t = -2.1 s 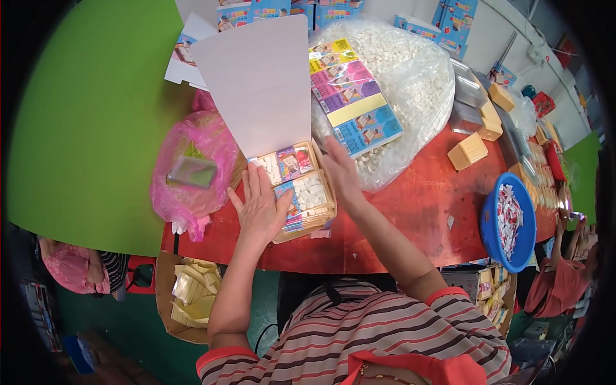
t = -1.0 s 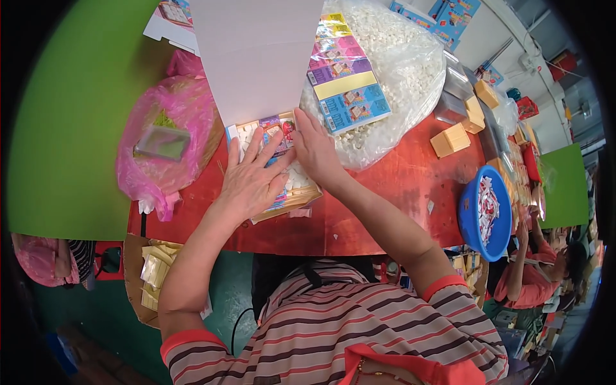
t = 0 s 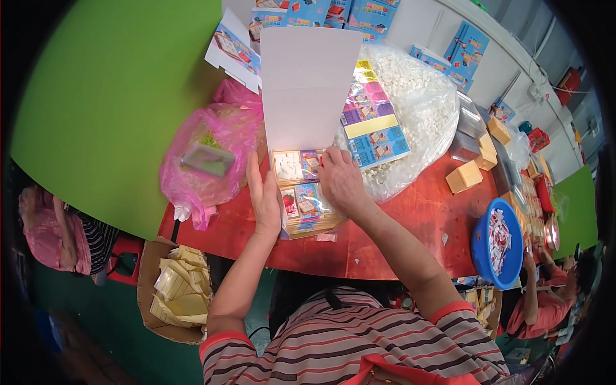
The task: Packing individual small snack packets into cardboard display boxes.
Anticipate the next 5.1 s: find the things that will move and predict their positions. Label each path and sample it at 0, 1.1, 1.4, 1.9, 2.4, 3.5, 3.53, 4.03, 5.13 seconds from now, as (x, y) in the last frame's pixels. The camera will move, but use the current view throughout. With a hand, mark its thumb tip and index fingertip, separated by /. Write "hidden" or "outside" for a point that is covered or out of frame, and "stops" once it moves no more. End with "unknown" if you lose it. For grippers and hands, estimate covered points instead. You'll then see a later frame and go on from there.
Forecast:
blue cardboard display box of snack packets: (306, 190) (304, 191) (302, 190) (301, 192) (309, 199) (301, 197) (301, 197) (304, 194) (305, 206)
left hand: (266, 173)/(265, 157) (276, 167)/(275, 149) (273, 167)/(273, 148) (271, 166)/(271, 146) (273, 166)/(274, 156) (298, 235)/(308, 205) (298, 234)/(308, 205) (286, 227)/(297, 203) (285, 221)/(264, 177)
right hand: (320, 170)/(324, 158) (315, 173)/(304, 157) (324, 166)/(325, 152) (327, 160)/(341, 134) (327, 162)/(329, 155) (319, 233)/(317, 203) (319, 231)/(317, 203) (320, 223)/(318, 200) (314, 198)/(310, 181)

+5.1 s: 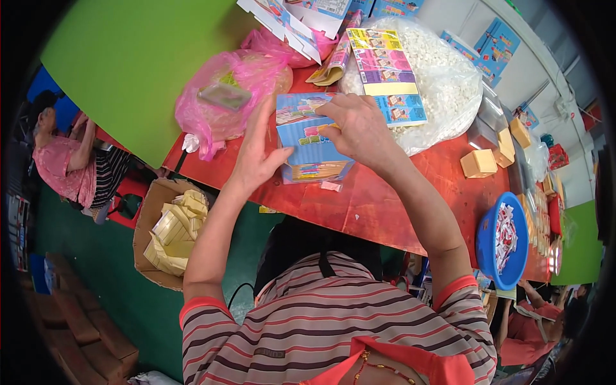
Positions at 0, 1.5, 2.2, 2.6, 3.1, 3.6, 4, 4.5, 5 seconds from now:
left hand: (291, 148)/(278, 101) (268, 164)/(266, 146) (292, 175)/(276, 142) (278, 175)/(277, 148) (259, 166)/(267, 149) (284, 132)/(278, 104) (290, 132)/(283, 104) (314, 150)/(315, 116) (317, 164)/(321, 128)
right hand: (324, 130)/(322, 112) (321, 165)/(318, 144) (322, 168)/(319, 142) (365, 141)/(362, 130) (343, 138)/(341, 130) (320, 118)/(323, 100) (339, 122)/(340, 101) (328, 144)/(330, 111) (325, 152)/(329, 115)

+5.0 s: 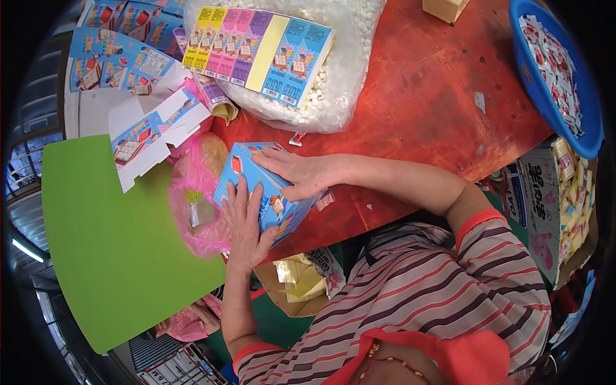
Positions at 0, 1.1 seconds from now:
left hand: (281, 227)/(257, 185) (253, 207)/(230, 192)
right hand: (283, 196)/(254, 157) (280, 190)/(258, 142)

